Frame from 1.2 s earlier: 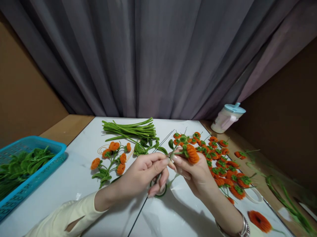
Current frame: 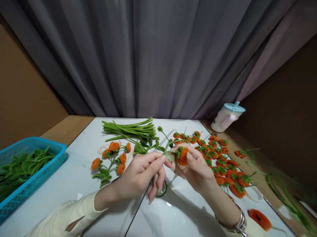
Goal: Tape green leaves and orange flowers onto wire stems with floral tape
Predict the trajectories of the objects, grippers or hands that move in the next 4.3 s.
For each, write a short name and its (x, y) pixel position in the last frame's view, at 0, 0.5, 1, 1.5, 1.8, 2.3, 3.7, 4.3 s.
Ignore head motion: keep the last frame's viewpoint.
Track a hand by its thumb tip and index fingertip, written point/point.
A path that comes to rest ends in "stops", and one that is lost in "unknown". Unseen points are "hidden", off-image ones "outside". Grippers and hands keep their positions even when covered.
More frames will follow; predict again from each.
wire stem with orange flower, green bud and leaf: (173, 155) (175, 154) (177, 156) (175, 155) (177, 158) (178, 164) (169, 153) (169, 151)
left hand: (166, 157)/(171, 170) (166, 157)/(169, 172) (168, 162)/(171, 176) (168, 160)/(170, 175) (168, 165)/(170, 183) (166, 173)/(167, 195) (157, 151)/(163, 151) (153, 148)/(156, 142)
right hand: (185, 154)/(174, 152) (177, 169)/(168, 155) (170, 161)/(172, 156) (171, 158)/(171, 153) (170, 166)/(171, 159) (170, 172)/(170, 170) (170, 159)/(171, 160) (171, 158)/(173, 161)

